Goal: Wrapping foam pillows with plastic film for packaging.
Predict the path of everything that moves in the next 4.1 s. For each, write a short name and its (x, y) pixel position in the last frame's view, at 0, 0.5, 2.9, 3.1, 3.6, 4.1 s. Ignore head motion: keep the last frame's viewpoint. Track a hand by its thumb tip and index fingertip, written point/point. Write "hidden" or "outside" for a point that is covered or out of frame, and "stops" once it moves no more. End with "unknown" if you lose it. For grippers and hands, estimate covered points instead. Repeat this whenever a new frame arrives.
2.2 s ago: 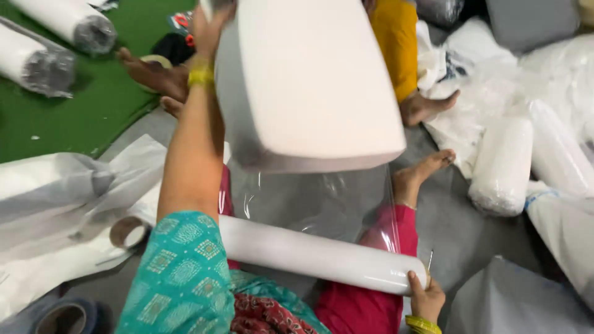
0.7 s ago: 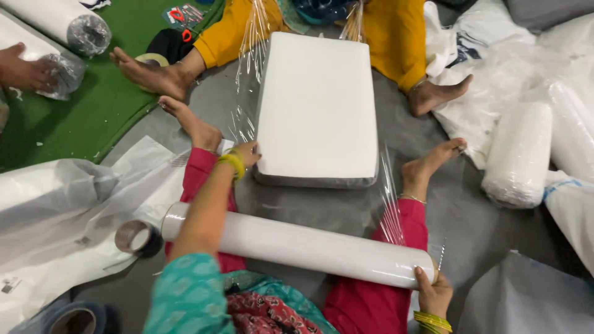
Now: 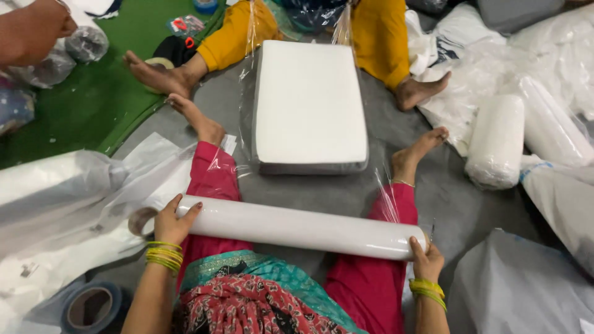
roll of plastic stretch film: (301, 229) (298, 231) (300, 249) (284, 240) (302, 239) (303, 238)
left hand: (199, 204)/(179, 197) (196, 209)/(183, 213) unknown

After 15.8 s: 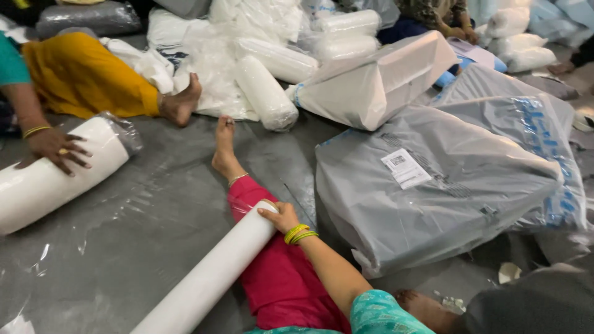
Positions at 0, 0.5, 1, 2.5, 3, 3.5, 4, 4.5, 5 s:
roll of plastic stretch film: (200, 289) (156, 326) (153, 327) (161, 308) (162, 306) (160, 308) (159, 303) stops

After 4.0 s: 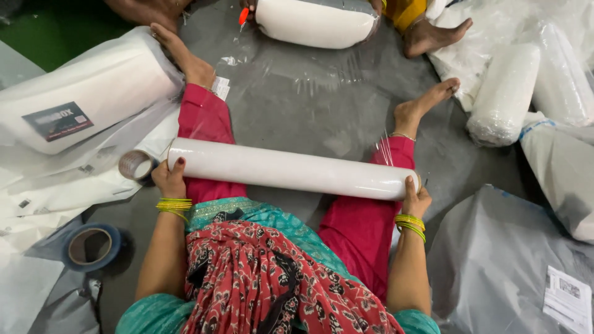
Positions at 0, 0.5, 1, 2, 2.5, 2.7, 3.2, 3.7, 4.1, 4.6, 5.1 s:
left hand: (181, 157)/(181, 164) (181, 156)/(182, 160) (185, 155)/(182, 157) (191, 146)/(182, 151) stops

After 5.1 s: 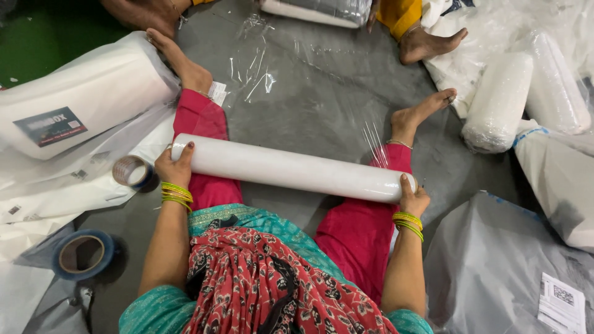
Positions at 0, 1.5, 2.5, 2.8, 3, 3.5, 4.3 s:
roll of plastic stretch film: (293, 169) (295, 169) (305, 171) (306, 169) (306, 170) (300, 169) (299, 168)

